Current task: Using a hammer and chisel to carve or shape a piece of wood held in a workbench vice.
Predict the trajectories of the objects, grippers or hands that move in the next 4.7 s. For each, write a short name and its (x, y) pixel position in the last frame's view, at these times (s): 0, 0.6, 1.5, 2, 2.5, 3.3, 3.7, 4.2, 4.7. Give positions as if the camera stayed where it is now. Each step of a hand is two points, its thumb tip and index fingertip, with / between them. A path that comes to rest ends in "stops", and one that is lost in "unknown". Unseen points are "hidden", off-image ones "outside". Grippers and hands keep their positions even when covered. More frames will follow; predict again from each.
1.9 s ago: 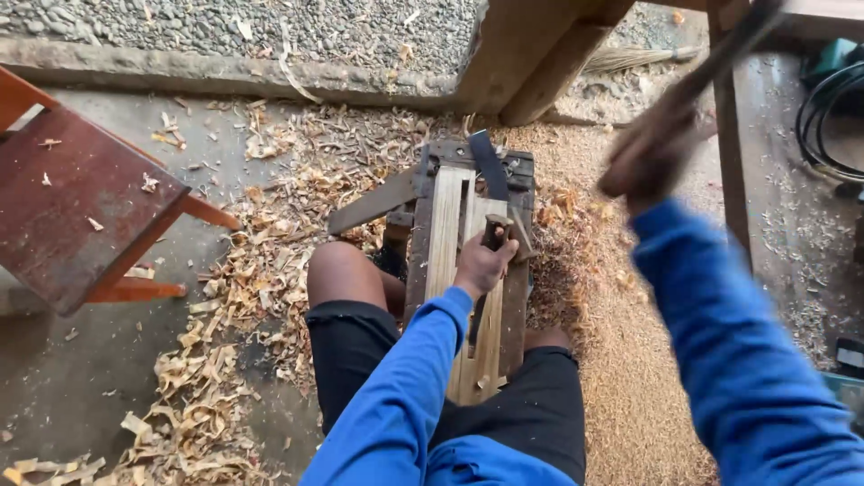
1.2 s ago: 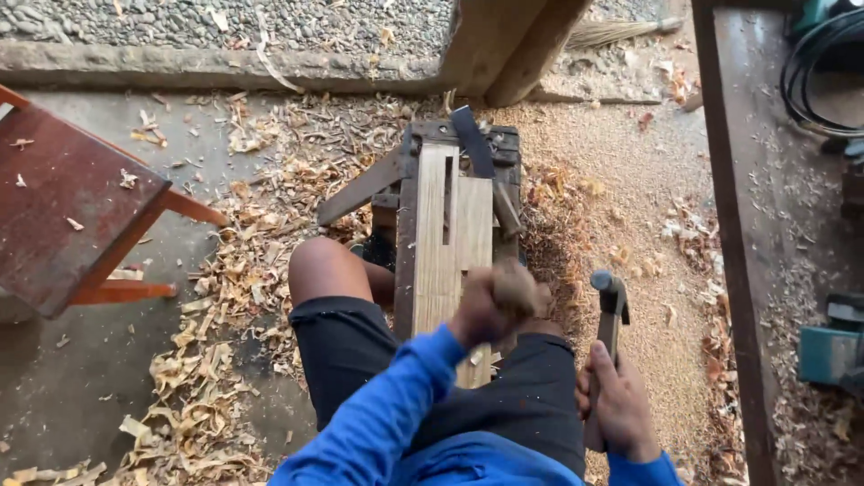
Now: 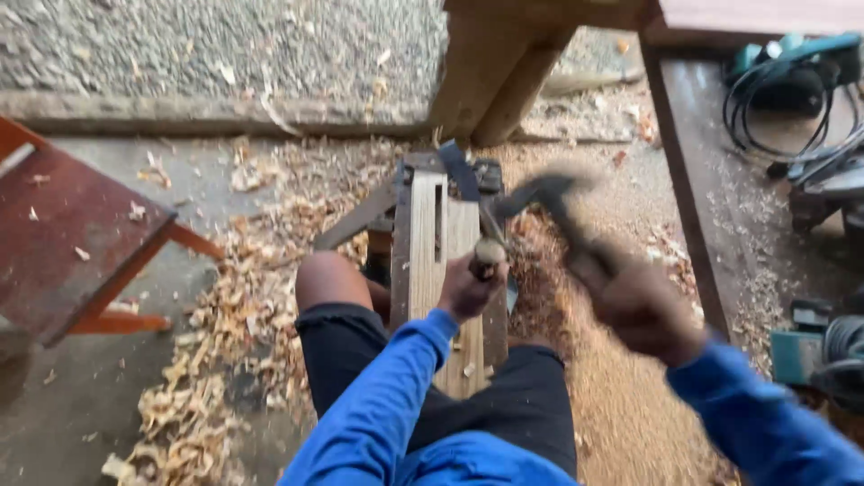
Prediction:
claw hammer: (574, 232) (643, 61) (520, 233) (589, 341) (602, 342) (696, 97) (549, 171) (524, 197) (604, 256)
narrow chisel with wooden handle: (479, 281) (470, 268) (472, 280) (480, 283) (485, 287) (479, 271) (462, 266) (472, 261) (477, 256)
left hand: (505, 273)/(500, 265) (500, 241)/(495, 241) (502, 268)/(504, 269) (523, 272)/(511, 282) (520, 274)/(510, 276) (512, 249)/(507, 249) (492, 227)/(486, 246) (497, 237)/(495, 256) (515, 240)/(506, 247)
right hand: (582, 272)/(583, 267) (643, 114)/(634, 115) (519, 257)/(534, 277) (586, 354)/(576, 374) (600, 358)/(581, 356) (682, 149)/(656, 162) (554, 195)/(558, 207) (517, 216)/(530, 239) (599, 270)/(584, 277)

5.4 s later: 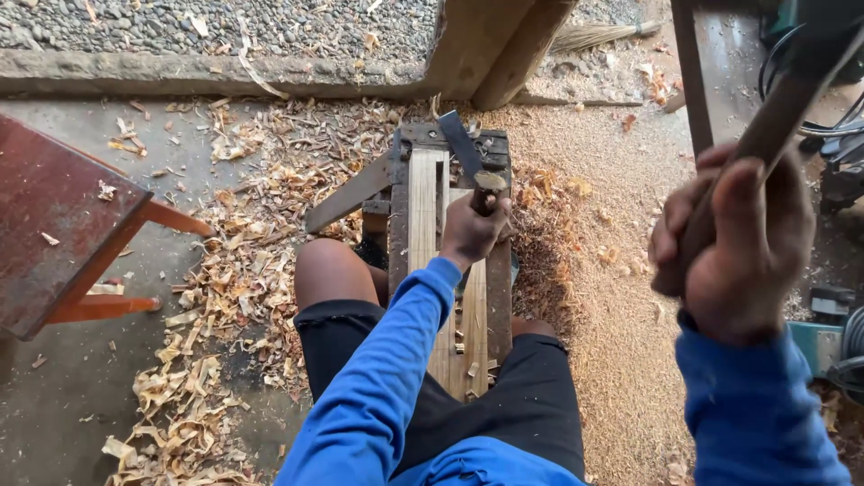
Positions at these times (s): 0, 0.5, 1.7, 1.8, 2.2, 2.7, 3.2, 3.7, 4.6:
claw hammer: (769, 128) (651, 26) (536, 164) (584, 100) (551, 231) (586, 388) (569, 367) (573, 375) (579, 382)
narrow chisel with wooden handle: (478, 223) (466, 237) (461, 258) (465, 260) (505, 305) (469, 331) (462, 297) (471, 286) (548, 272)
pale wooden board with small mortise: (471, 304) (471, 304) (471, 304) (471, 304) (471, 304) (471, 304) (484, 248) (484, 252) (479, 291)
left hand: (510, 202)/(507, 208) (501, 201)/(495, 210) (493, 229)/(488, 247) (497, 220)/(487, 238) (540, 329)/(549, 319) (479, 346)/(487, 331) (466, 333)/(478, 328) (476, 316)/(484, 311) (538, 297)/(536, 275)
right hand: (735, 173)/(695, 168) (598, 85)/(597, 108) (538, 174)/(562, 207) (558, 132)/(564, 155) (540, 261)/(548, 278) (568, 394)/(566, 409) (555, 374)/(550, 387) (555, 383)/(556, 398) (566, 385)/(560, 396)

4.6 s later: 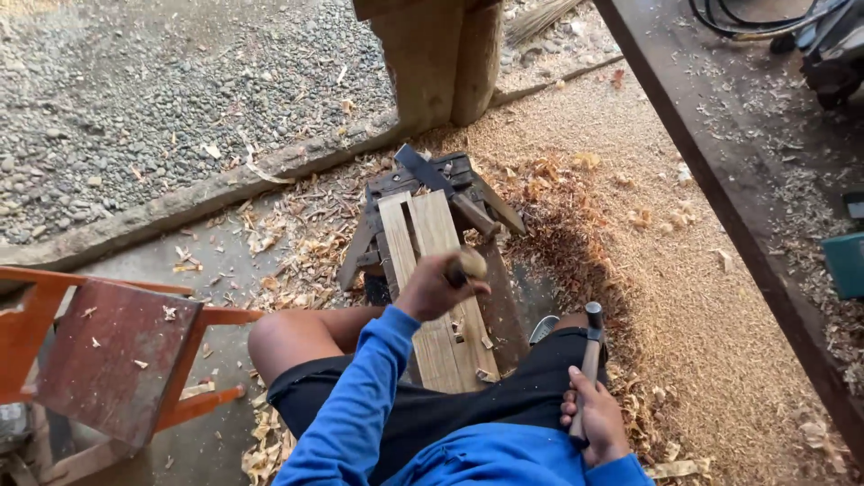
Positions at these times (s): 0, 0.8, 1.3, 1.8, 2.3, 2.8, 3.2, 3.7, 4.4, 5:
claw hammer: (590, 364) (580, 367) (578, 366) (595, 373) (600, 368) (591, 362) (577, 365) (577, 364) (577, 366) (576, 328)
narrow chisel with wooden handle: (456, 277) (418, 325) (409, 325) (491, 359) stops
wide chisel with wooden handle: (447, 190) (447, 190) (447, 190) (447, 190) (447, 190) (421, 197) (407, 256) (432, 253) (445, 248) (450, 231)
left hand: (488, 297)/(482, 276) (448, 296)/(435, 290) (460, 310)/(423, 286) (517, 350)/(528, 342) (473, 254)/(513, 215) (451, 193)/(427, 172) (425, 257)/(395, 229) (458, 253)/(430, 229) (472, 250)/(439, 224) (471, 240)/(460, 217)
right hand: (575, 371)/(574, 384) (565, 376)/(568, 389) (564, 376)/(567, 391) (582, 380)/(578, 396) (586, 382)/(582, 399) (579, 369)/(574, 385) (564, 374)/(564, 388) (565, 373)/(563, 388) (567, 374)/(564, 389) (560, 354)/(565, 364)

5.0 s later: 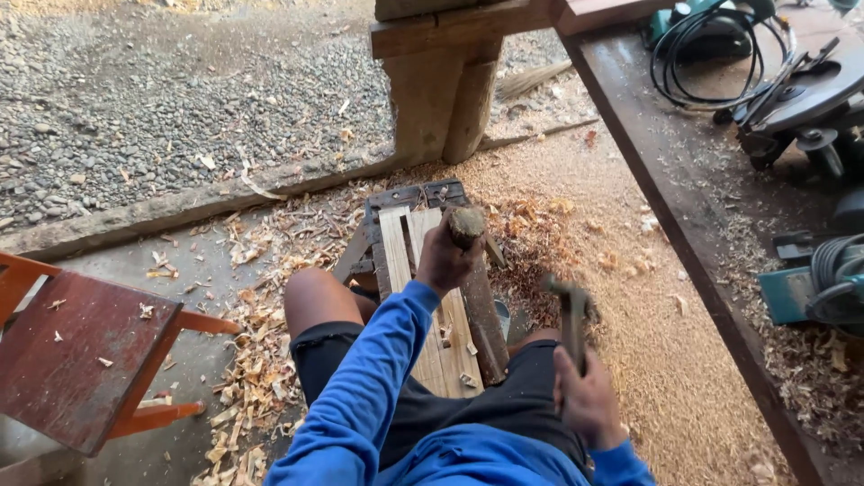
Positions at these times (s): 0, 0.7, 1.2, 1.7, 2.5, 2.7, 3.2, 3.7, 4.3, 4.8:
claw hammer: (572, 331) (558, 196) (506, 218) (486, 277) (550, 350) (545, 342) (654, 244) (547, 242) (581, 214) (532, 305)
wide chisel with wooden handle: (458, 240) (450, 239) (444, 241) (438, 263) (450, 259) (456, 259) (462, 243) (452, 272) (453, 268) (453, 237)
left hand: (483, 241)/(475, 219) (475, 237)/(470, 221) (468, 241)/(460, 229) (464, 247)/(447, 229) (480, 252)/(472, 249) (486, 252)/(477, 247) (488, 240)/(483, 227) (480, 266)/(471, 260) (481, 269)/(475, 257) (466, 238)/(461, 230)
right hand: (558, 353)/(561, 365) (551, 237)/(547, 239) (504, 254)/(514, 260) (490, 304)/(507, 285) (540, 373)/(537, 390) (535, 366)/(531, 377) (626, 281)/(607, 286) (541, 281)/(544, 283) (587, 271)/(575, 266) (521, 339)/(531, 342)

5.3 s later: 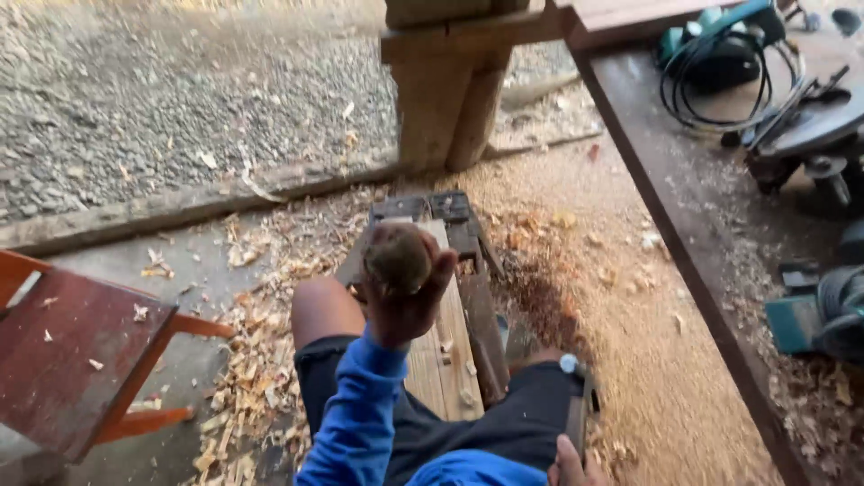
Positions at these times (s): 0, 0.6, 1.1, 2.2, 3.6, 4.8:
claw hammer: (578, 412) (546, 404) (542, 405) (496, 291) (636, 297) (475, 302)
wide chisel with wooden handle: (402, 267) (408, 278) (412, 294) (443, 283) (389, 335) (420, 307)
left hand: (452, 261)/(430, 241) (435, 263)/(426, 263) (440, 273)/(427, 277) (472, 271)/(453, 256) (411, 318)/(408, 319) (445, 299)/(435, 295)
right hand: (566, 440)/(562, 462) (534, 431)/(533, 446) (532, 429)/(529, 442) (495, 315)/(512, 310) (629, 338)/(604, 336) (476, 337)/(494, 325)

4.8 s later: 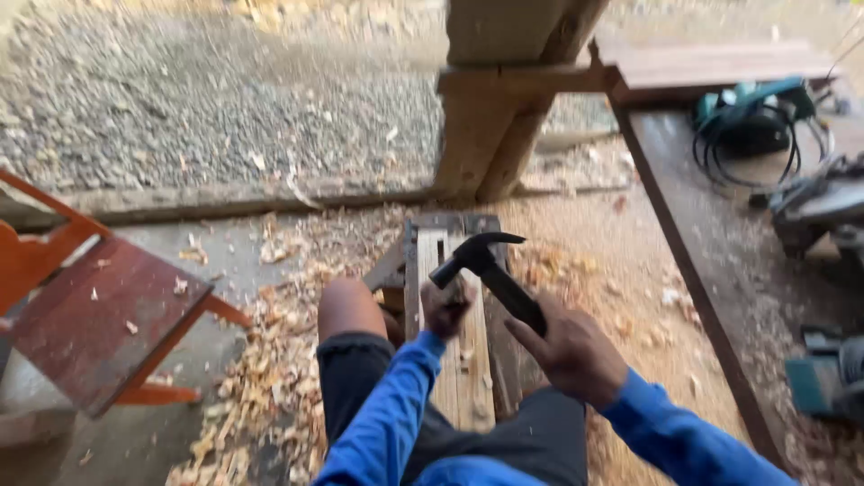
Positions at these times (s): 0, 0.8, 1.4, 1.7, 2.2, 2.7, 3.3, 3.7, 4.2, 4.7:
claw hammer: (510, 292) (550, 262) (590, 401) (588, 413) (563, 384) (567, 326) (618, 256) (538, 308) (585, 331) (591, 263)
wide chisel with wooden handle: (450, 300) (475, 274) (459, 357) (458, 350) (453, 308) (451, 306) (474, 305) (472, 306) (434, 361) (402, 329)
left hand: (475, 295)/(465, 291) (497, 272)/(493, 266) (499, 347)/(491, 353) (489, 340)/(481, 339) (481, 298)/(474, 302) (478, 296)/(463, 284) (503, 306)/(493, 295) (500, 300)/(494, 279) (439, 348)/(449, 352) (411, 316)/(409, 322)
right hand: (509, 323)/(526, 316) (556, 299)/(563, 305) (578, 427)/(574, 448) (578, 437)/(571, 459) (554, 410)/(546, 428) (561, 359)/(554, 368) (637, 299)/(614, 307) (537, 351)/(559, 344) (564, 359)/(561, 367) (559, 253)/(553, 251)

